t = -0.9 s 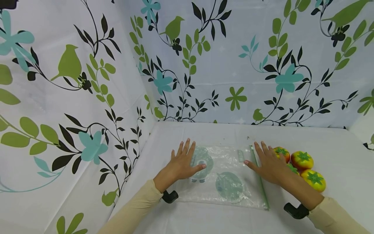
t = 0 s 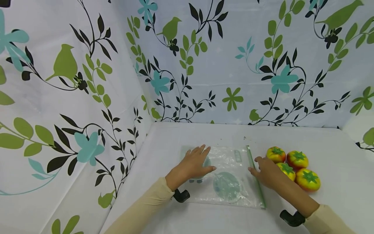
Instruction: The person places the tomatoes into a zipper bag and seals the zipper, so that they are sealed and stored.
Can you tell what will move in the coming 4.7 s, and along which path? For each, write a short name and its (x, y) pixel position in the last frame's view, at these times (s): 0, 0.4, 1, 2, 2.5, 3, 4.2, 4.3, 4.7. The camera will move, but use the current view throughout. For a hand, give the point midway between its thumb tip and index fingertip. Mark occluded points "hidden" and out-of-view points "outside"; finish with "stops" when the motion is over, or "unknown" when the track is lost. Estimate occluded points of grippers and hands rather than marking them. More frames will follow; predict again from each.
left hand: (209, 157) (219, 162) (235, 169) (241, 170) (245, 169) (245, 169) (227, 167) (225, 167) (219, 167)
right hand: (248, 165) (249, 171) (251, 176) (252, 178) stops

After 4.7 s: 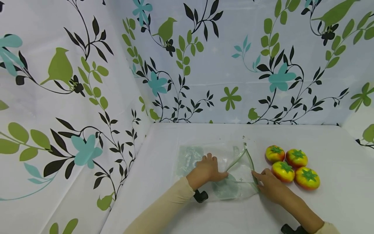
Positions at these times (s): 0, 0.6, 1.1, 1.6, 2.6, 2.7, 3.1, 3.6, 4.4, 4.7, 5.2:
right hand: (251, 179) (251, 179) (251, 172) (276, 161) (309, 174) (309, 176) (308, 178) (307, 180) (307, 181) (308, 180) (308, 174)

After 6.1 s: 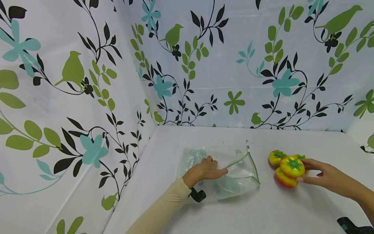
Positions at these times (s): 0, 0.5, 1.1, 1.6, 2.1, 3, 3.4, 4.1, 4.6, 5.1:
yellow-red tomato: (292, 167) (282, 166) (269, 168) (260, 168) (254, 169) (249, 170) (242, 170) (234, 171) (232, 171) (228, 167)
right hand: (294, 168) (283, 168) (270, 169) (261, 170) (254, 171) (250, 172) (245, 172) (237, 173) (235, 176) (231, 175)

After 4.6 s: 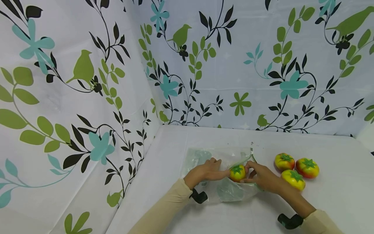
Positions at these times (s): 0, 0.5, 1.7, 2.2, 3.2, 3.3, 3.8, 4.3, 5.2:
yellow-red tomato: (237, 172) (233, 168) (230, 160) stops
right hand: (240, 177) (236, 177) (230, 172) (234, 171) (291, 149) (295, 149) (308, 157) (311, 165) (307, 167)

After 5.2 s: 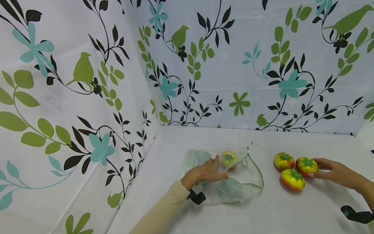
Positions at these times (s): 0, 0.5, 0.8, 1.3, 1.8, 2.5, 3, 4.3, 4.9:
yellow-red tomato: (307, 166) (307, 166) (307, 165) (308, 161) (298, 153) (275, 159) (263, 165) (252, 170) (246, 173)
right hand: (306, 166) (306, 166) (307, 165) (309, 161) (299, 153) (273, 160) (262, 165) (252, 171) (248, 174)

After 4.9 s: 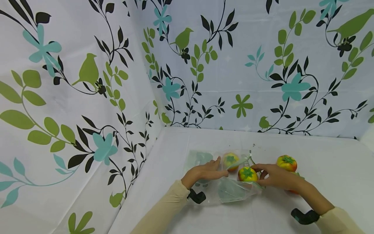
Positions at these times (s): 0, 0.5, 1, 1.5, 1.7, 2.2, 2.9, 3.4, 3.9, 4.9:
yellow-red tomato: (248, 175) (244, 177) (237, 178) (232, 176) (230, 176) (227, 176) stops
right hand: (250, 176) (248, 179) (248, 183) (241, 182) (239, 182) (236, 182) (239, 179) (254, 167) (283, 152) (288, 161)

